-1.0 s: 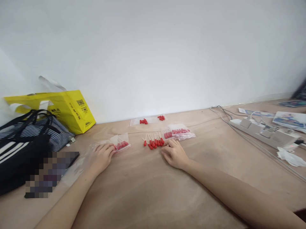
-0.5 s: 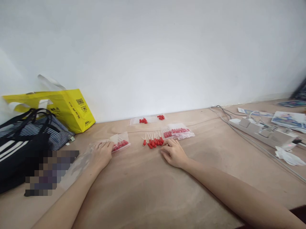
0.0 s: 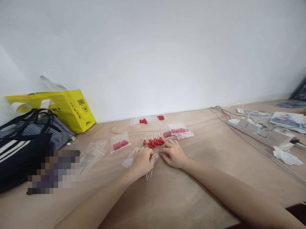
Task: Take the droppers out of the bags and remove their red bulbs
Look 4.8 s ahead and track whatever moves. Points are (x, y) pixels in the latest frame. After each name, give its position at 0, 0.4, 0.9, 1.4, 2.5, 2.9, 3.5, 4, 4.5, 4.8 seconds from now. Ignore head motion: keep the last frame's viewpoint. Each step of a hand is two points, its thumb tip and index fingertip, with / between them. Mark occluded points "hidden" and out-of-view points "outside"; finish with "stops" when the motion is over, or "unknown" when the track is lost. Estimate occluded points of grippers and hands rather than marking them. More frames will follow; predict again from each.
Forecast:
clear zip bag: (140, 162) (142, 163) (149, 165) (149, 165) (148, 165) (148, 165) (149, 165) (150, 163) stops
left hand: (154, 154)/(152, 159) (155, 166)/(154, 159) (156, 159)/(160, 156) (158, 157)/(162, 160) (157, 156)/(159, 162) (156, 156)/(158, 160) (157, 157)/(156, 161) (150, 171)/(152, 154) stops
right hand: (162, 154)/(160, 155) (159, 161)/(154, 156) (162, 156)/(162, 158) (163, 161)/(166, 163) (162, 162)/(162, 164) (163, 160)/(166, 164) (162, 158)/(164, 162) (167, 161)/(162, 163) (160, 158)/(154, 156) (159, 162)/(153, 157)

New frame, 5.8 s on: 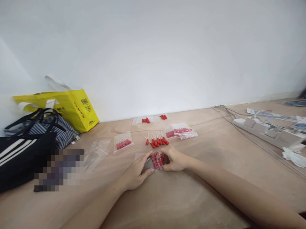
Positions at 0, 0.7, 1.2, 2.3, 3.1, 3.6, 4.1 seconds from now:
bunch of red-bulb droppers: (157, 158) (161, 158) (167, 156) (160, 140) stops
bunch of red-bulb droppers: hidden hidden (152, 160) (152, 160) (152, 160) (152, 160) (158, 164)
left hand: (152, 169)/(153, 152) (152, 171)/(154, 154) (152, 170)/(153, 154) (150, 172)/(152, 155) (147, 165)/(151, 154) (150, 170)/(151, 156) (150, 172)/(153, 158)
right hand: (162, 169)/(160, 162) (161, 168)/(162, 161) (168, 162)/(167, 160) (164, 141)/(159, 141) (157, 163)/(158, 158) (157, 170)/(157, 159) (161, 173)/(161, 162)

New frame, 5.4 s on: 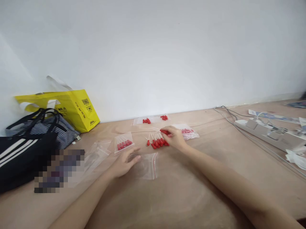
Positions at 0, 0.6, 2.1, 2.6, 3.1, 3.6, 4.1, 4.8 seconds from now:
clear zip bag: (145, 167) (145, 167) (144, 166) (105, 153) (105, 160) stops
clear zip bag: (124, 142) (124, 142) (124, 142) (124, 142) (124, 140) (123, 128) (139, 158) (155, 170)
bunch of red-bulb droppers: (162, 131) (154, 141) stops
left hand: (140, 157)/(141, 149) (146, 134)/(149, 135) (140, 158)/(137, 160) (112, 152)/(112, 145) (129, 146)/(130, 145) (124, 125)/(125, 125) (143, 155)/(144, 157) (157, 178)/(159, 157)
right hand: (163, 134)/(161, 131) (150, 143)/(150, 139) (166, 164)/(163, 164) (166, 163)/(164, 165) (166, 163)/(164, 164) (166, 163)/(164, 165) (166, 163)/(164, 164) (168, 163)/(167, 156)

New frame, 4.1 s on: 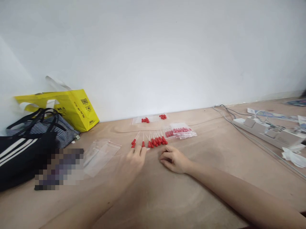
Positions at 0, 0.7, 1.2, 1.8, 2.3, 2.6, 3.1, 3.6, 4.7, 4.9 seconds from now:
clear zip bag: (134, 156) (150, 168) (151, 167) (149, 168) (149, 168) (149, 168) (149, 168) (148, 173) (162, 161) (161, 163)
left hand: (140, 154)/(141, 156) (153, 176)/(156, 155) (156, 157)/(162, 151) (157, 155)/(159, 158) (157, 155)/(158, 159) (155, 155)/(157, 160) (156, 156)/(158, 161) (155, 157)/(156, 164) (147, 162)/(150, 165) (145, 160)/(148, 159)
right hand: (163, 161)/(161, 163) (166, 162)/(165, 154) (164, 157)/(166, 159) (163, 160)/(164, 161) (163, 160)/(165, 163) (164, 159)/(166, 163) (161, 160)/(160, 162) (165, 158)/(165, 163) (168, 156)/(166, 147) (168, 157)/(165, 146)

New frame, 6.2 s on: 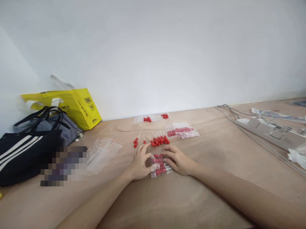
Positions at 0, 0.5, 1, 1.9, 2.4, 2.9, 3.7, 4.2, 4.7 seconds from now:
clear zip bag: (161, 164) (157, 165) (156, 165) (153, 165) (153, 165) (153, 165) (153, 164) (155, 161) (155, 161)
bunch of red-bulb droppers: hidden hidden (148, 167) (129, 171) (105, 161) (142, 142) stops
left hand: (157, 166)/(154, 163) (147, 163)/(145, 165) (143, 167)/(140, 168) (127, 174)/(126, 174) (112, 163)/(107, 167) (145, 142)/(142, 145) (140, 164)/(138, 167) (146, 164)/(151, 156) (146, 169)/(151, 161)
right hand: (166, 160)/(160, 156) (166, 160)/(160, 156) (170, 157)/(170, 160) stops

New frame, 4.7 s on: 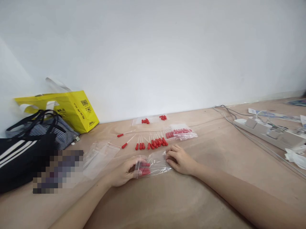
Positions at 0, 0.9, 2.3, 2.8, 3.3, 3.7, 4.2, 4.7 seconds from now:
clear zip bag: (153, 164) (155, 161) (158, 161) stops
bunch of red-bulb droppers: (146, 169) (148, 166) (128, 142) (135, 144) (137, 144) stops
dropper with red bulb: (123, 134) (123, 134) (123, 134) (123, 134) (123, 134) (123, 134) (129, 131) (131, 139)
left hand: (144, 172)/(149, 164) (145, 170)/(152, 164) (129, 145)/(129, 143) (134, 137)/(132, 143) unknown
right hand: (169, 161)/(167, 161) (171, 158)/(166, 160) (175, 156)/(172, 157) (175, 157)/(171, 157) stops

